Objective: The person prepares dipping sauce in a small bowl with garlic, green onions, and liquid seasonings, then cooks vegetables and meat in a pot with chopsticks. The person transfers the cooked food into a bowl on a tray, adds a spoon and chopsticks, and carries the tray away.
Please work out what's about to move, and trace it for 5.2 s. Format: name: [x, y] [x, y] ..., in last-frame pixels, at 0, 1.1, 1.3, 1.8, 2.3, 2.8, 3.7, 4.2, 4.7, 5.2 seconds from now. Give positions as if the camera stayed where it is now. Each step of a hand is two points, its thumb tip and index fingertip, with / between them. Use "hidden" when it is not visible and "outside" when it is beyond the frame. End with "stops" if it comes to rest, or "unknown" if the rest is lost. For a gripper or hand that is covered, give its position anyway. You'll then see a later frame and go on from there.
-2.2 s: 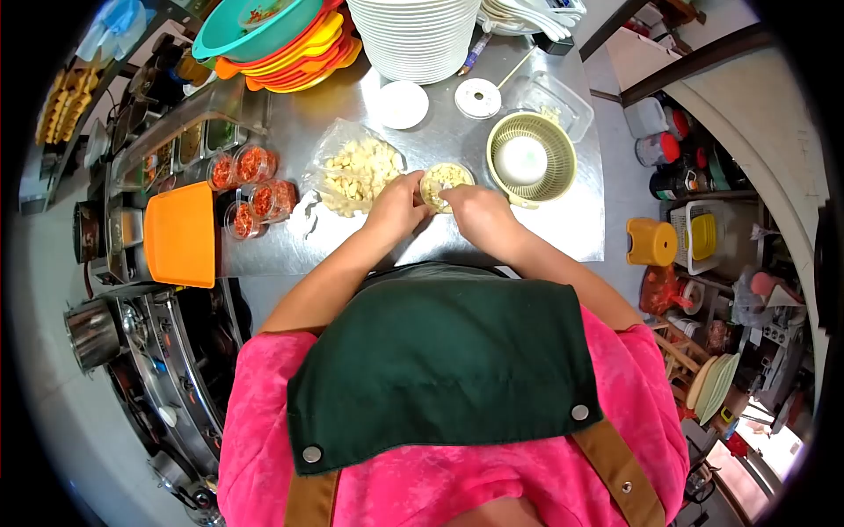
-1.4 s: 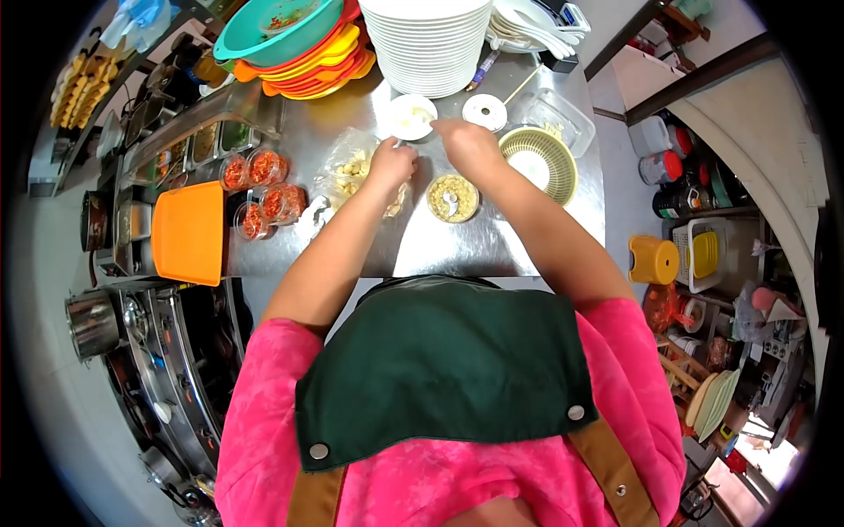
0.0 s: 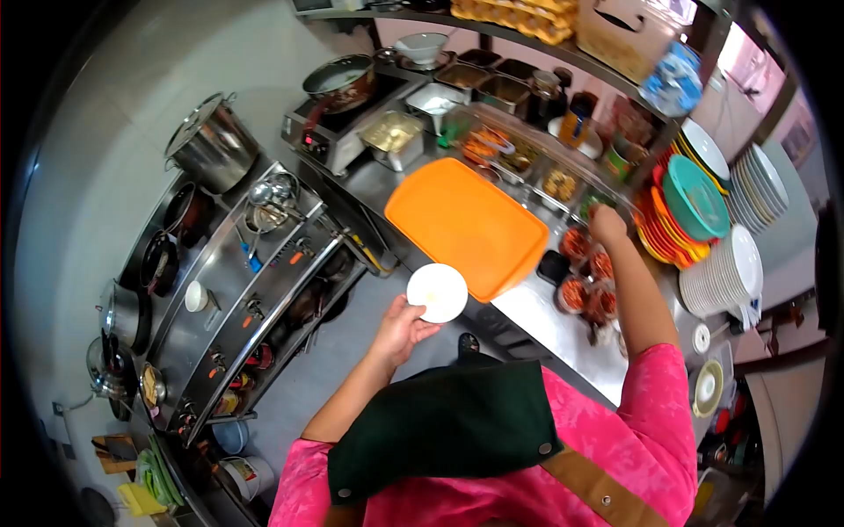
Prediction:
small white sauce bowl: [437, 292] [481, 185] [490, 185] [493, 187] [521, 191] [480, 179] [405, 159] [437, 109] [437, 115] [436, 126]
dark sauce jug with white lid: [543, 97] [543, 97] [543, 97] [543, 97] [543, 97] [543, 97] [534, 99] [519, 47] [480, 85] [472, 78]
left hand: [423, 307]/[422, 294] [462, 188]/[471, 188] [472, 187]/[479, 190] [479, 189]/[485, 193] [508, 193]/[513, 198] [465, 184]/[474, 185] [392, 171]/[399, 169] [423, 115]/[433, 116] [421, 119]/[432, 122] [419, 129]/[431, 130]
right hand: [592, 216]/[591, 217] [606, 229]/[606, 224] [610, 234]/[609, 233] [606, 228]/[605, 226] [555, 239]/[555, 231] [595, 217]/[600, 217] [558, 81]/[556, 100] [528, 10]/[547, 30] [468, 66]/[508, 70] [462, 65]/[505, 57]

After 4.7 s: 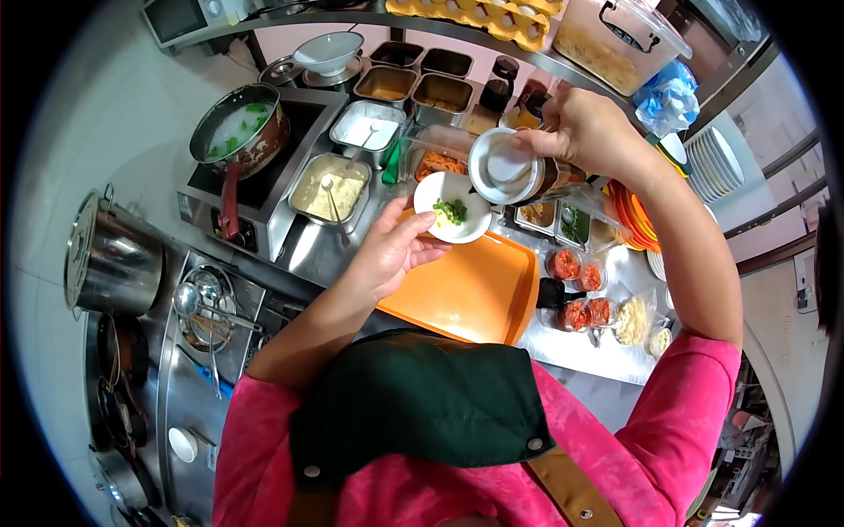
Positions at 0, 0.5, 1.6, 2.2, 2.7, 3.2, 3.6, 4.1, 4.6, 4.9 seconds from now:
small white sauce bowl: [452, 207] [453, 223] [505, 196] [514, 137] [463, 218] [460, 234] [473, 256] [511, 251] [522, 280] [524, 298]
dark sauce jug with white lid: [525, 167] [521, 163] [553, 164] [538, 82] [493, 101] stops
oil jug with blue top: [530, 111] [530, 111] [530, 111] [530, 111] [530, 111] [532, 118] [536, 123] [606, 162] [590, 295] [596, 317]
left hand: [429, 214]/[428, 201] [427, 228]/[427, 211] [470, 202]/[471, 191] [460, 155]/[463, 144] [439, 240]/[431, 221] [440, 252]/[432, 235] [456, 271]/[450, 253] [492, 260]/[491, 245] [501, 281]/[503, 267] [506, 296]/[507, 282]
right hand: [517, 144]/[557, 141] [516, 148]/[568, 131] [554, 149]/[592, 137] [571, 70]/[567, 82] [518, 90]/[506, 99] [543, 100]/[555, 104] [553, 108]/[546, 126] [646, 133]/[640, 144] [599, 277]/[614, 280] [601, 302]/[617, 301]

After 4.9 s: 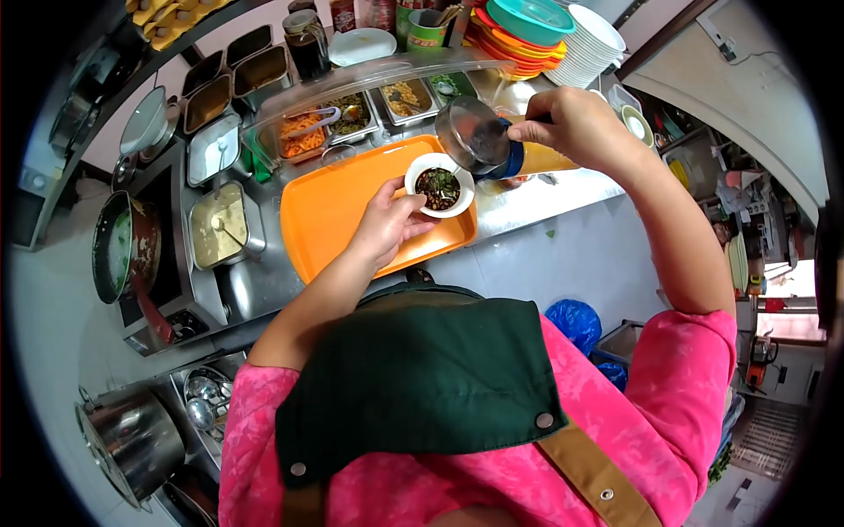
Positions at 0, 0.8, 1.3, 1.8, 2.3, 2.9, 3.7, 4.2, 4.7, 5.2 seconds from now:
small white sauce bowl: [439, 186] [477, 170] [430, 183] [422, 187] stops
oil jug with blue top: [525, 155] [549, 162] [567, 116] [558, 115] [562, 112] [559, 110] [563, 119] [577, 111] [592, 124] [589, 124]
left hand: [421, 196]/[416, 183] [461, 184]/[455, 169] [420, 196]/[413, 182] [413, 200]/[409, 192] [339, 156]/[354, 157] unknown
right hand: [513, 136]/[533, 125] [567, 131]/[573, 152] [546, 92]/[561, 102] [522, 94]/[546, 102] [521, 93]/[544, 97] [521, 85]/[543, 88] [522, 89]/[547, 97] [550, 70]/[560, 86] [558, 96]/[573, 104] [552, 100]/[571, 106]

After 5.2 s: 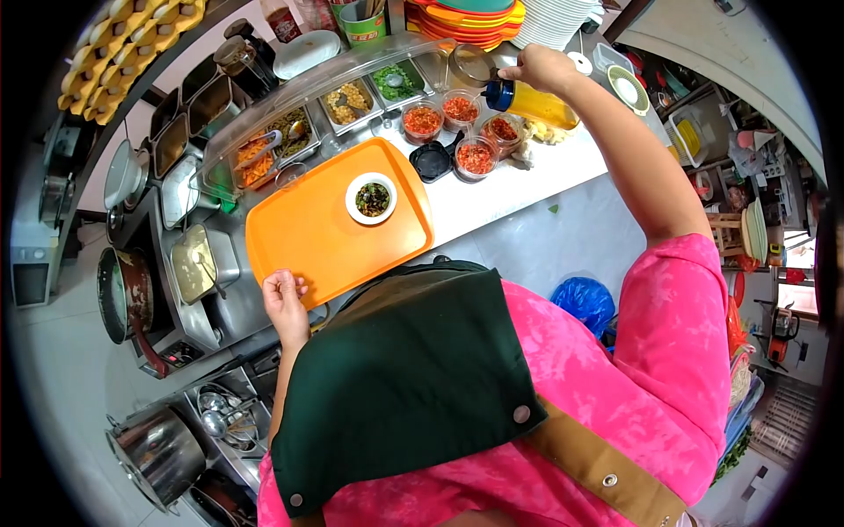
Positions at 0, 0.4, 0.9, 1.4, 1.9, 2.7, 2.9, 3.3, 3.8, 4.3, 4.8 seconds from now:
oil jug with blue top: [530, 103] [525, 94] [538, 98] [538, 98] [531, 95] [549, 169] [545, 168] [538, 157] [553, 157] [548, 157] [542, 158]
left hand: [283, 274]/[287, 275] [293, 275]/[289, 276] [300, 276]/[295, 278] [307, 271]/[300, 273] [308, 272]/[301, 272] [314, 265]/[308, 266] [314, 267]/[307, 266] [314, 271]/[307, 272] [315, 270]/[308, 272] stops
right hand: [499, 76]/[527, 78] [493, 66]/[522, 68] [507, 67]/[532, 66] [505, 63]/[537, 70] [519, 48]/[542, 68] [523, 142]/[552, 145] [519, 140]/[547, 143] [511, 129]/[541, 135] [527, 125]/[554, 128] [522, 127]/[552, 135] [542, 120]/[560, 141]

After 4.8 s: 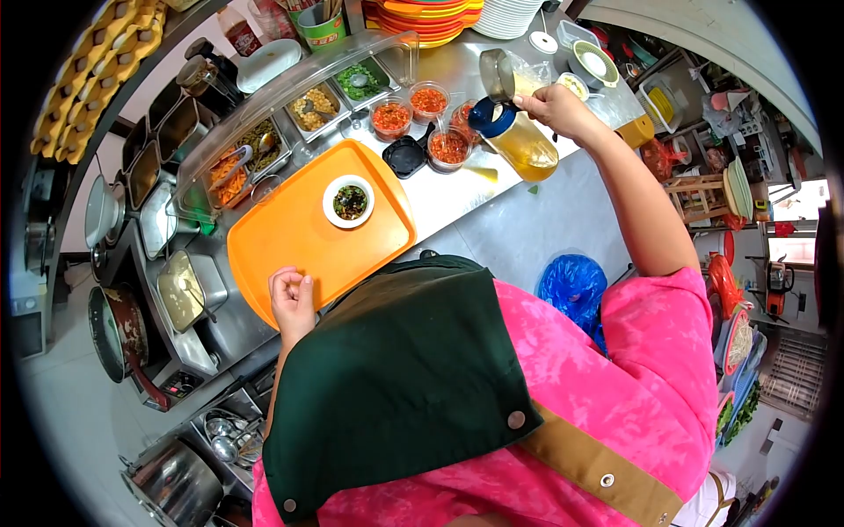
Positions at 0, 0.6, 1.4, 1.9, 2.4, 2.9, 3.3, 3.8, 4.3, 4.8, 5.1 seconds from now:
oil jug with blue top: [516, 140] [542, 126] [538, 120] [541, 122] [544, 123] [520, 95] outside [262, 45] stops
left hand: [307, 279]/[300, 280] [307, 277]/[301, 277] [302, 275]/[306, 277] [301, 276]/[306, 275] [301, 273]/[305, 273] [304, 267]/[306, 266] [297, 285]/[298, 285] [324, 360]/[324, 360] [313, 276]/[286, 256] unknown
right hand: [511, 101]/[532, 120] [517, 91]/[549, 103] [512, 89]/[539, 90] [514, 93]/[538, 91] [519, 90]/[549, 97] [553, 44]/[552, 73] outside [258, 38]/[257, 46] [456, 21]/[450, 15] [486, 121]/[487, 120] [481, 119]/[483, 117]

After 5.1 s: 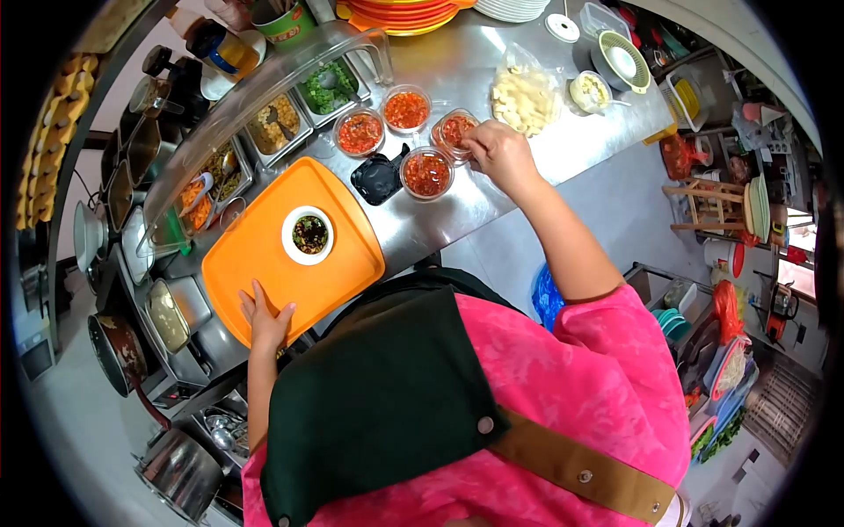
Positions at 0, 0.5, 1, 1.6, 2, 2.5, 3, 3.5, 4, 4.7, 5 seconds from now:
black hinged jar lid: [376, 178] [376, 178] [376, 178] [383, 174] [356, 173] [433, 234] [536, 196] [540, 173] [548, 105] [484, 62] [503, 34]
right hand: [467, 143]/[469, 140] [485, 130]/[485, 126] [479, 123]/[483, 120] [473, 151]/[471, 141] [482, 168]/[480, 159] [455, 260]/[434, 210] [566, 213]/[543, 166] [579, 190]/[554, 127] [579, 130]/[566, 70] [523, 76]/[497, 21] [534, 46]/[517, 1]

